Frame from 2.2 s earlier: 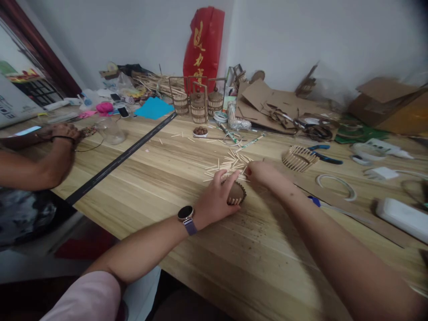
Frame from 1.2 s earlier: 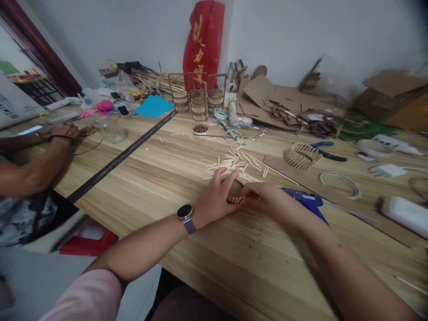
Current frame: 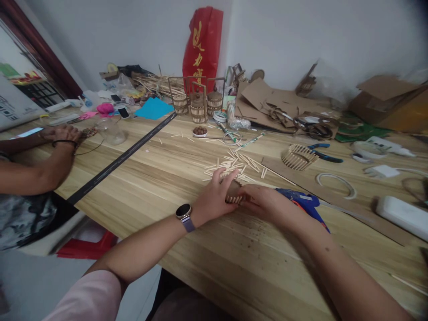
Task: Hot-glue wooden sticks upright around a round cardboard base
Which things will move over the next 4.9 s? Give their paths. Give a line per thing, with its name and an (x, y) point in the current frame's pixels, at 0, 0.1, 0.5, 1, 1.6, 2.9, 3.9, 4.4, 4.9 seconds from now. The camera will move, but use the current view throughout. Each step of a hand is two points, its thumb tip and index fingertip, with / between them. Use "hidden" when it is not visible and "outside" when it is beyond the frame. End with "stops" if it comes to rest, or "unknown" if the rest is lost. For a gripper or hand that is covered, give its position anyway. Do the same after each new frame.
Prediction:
blue hot glue gun: (303, 202) (303, 202) (300, 202) (298, 196) (285, 210) (274, 213) (280, 206) (308, 203) (313, 204)
right hand: (243, 201)/(237, 199) (248, 201)/(239, 192) (304, 206)/(312, 217) (300, 211)/(302, 207) (272, 216)/(268, 215) (262, 217)/(256, 212) (267, 209)/(263, 205) (312, 201)/(318, 219) (259, 182)/(257, 186)

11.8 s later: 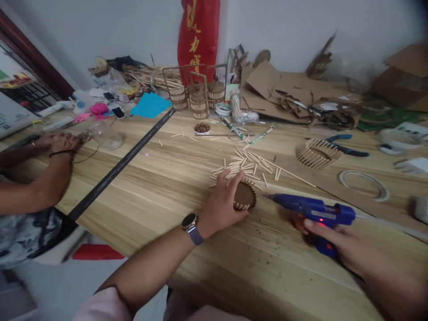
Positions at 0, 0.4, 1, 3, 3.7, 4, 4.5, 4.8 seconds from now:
blue hot glue gun: (320, 215) (303, 229) (298, 229) (315, 214) (330, 200) (334, 203) stops
short wooden stick: hidden hidden hidden hidden hidden (255, 171) (267, 198) (269, 203)
right hand: (301, 218)/(297, 224) (285, 234)/(283, 230) (280, 232)/(276, 225) (295, 214)/(292, 218) (323, 198)/(329, 204) (259, 186)/(255, 185) (271, 200)/(267, 199) (274, 205)/(269, 202)

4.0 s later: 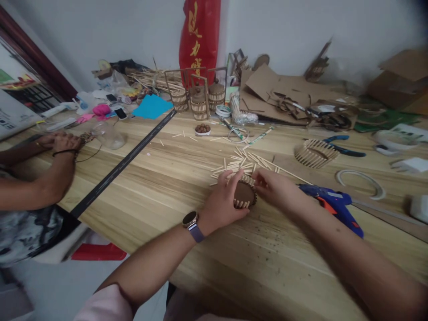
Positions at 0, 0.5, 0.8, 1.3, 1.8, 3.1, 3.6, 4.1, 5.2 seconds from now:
round cardboard base with sticks: (243, 193) (244, 194) (244, 194) (244, 194) (244, 194) (244, 195) (239, 186) (199, 169) (240, 196)
blue hot glue gun: (332, 201) (332, 201) (332, 201) (332, 201) (332, 201) (332, 201) (332, 201) (331, 200) (328, 208)
short wooden stick: (254, 170) (266, 196) (267, 201) (263, 205) (253, 208) (248, 207) hidden hidden hidden
left hand: (246, 210)/(245, 170) (246, 212)/(246, 171) (246, 211)/(245, 171) (246, 212)/(247, 172) (250, 210)/(248, 173) (248, 211)/(248, 173) (245, 203)/(238, 162) (208, 177)/(197, 149) (239, 218)/(249, 172)
right hand: (258, 185)/(254, 184) (269, 198)/(266, 197) (272, 204)/(267, 201) (262, 205)/(260, 212) (254, 206)/(251, 216) (252, 208)/(252, 212) (273, 204)/(260, 193) (335, 209)/(342, 214) (310, 218)/(312, 221)

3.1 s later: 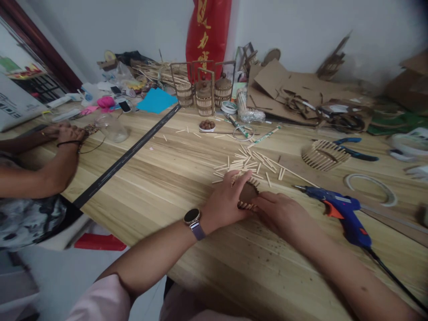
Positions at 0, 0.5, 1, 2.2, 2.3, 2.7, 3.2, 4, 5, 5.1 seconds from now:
round cardboard base with sticks: (247, 194) (243, 185) (203, 166) (244, 195) stops
blue hot glue gun: (338, 204) (338, 204) (339, 204) (338, 213) (328, 213) (333, 205) (336, 203) (313, 227) (298, 232) (297, 232)
left hand: (251, 211)/(253, 172) (249, 203)/(244, 161) (211, 175)/(202, 145) (241, 217)/(254, 172) (246, 224)/(252, 168) (246, 217)/(255, 171) (248, 217)/(253, 170) (245, 214)/(254, 170) stops
right hand: (256, 208)/(255, 213) (278, 206)/(265, 193) (342, 214)/(350, 220) (317, 222)/(318, 225) (314, 220)/(325, 239) (333, 235)/(313, 217) (338, 235)/(316, 218) (292, 227)/(289, 227) (280, 231)/(282, 232) (279, 232)/(282, 234)

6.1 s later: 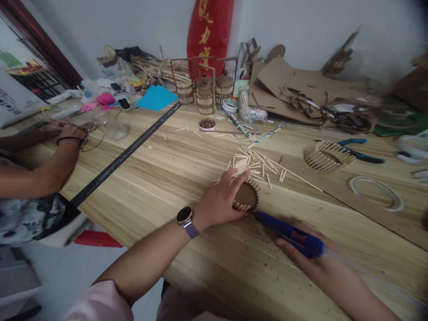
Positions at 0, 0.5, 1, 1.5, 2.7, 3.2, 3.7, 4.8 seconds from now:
blue hot glue gun: (296, 237) (297, 237) hidden hidden (340, 209) (340, 209) (340, 209) (337, 206)
short wooden stick: (269, 180) (269, 180) (269, 180) (269, 180) (272, 205) (254, 210) (251, 209) hidden

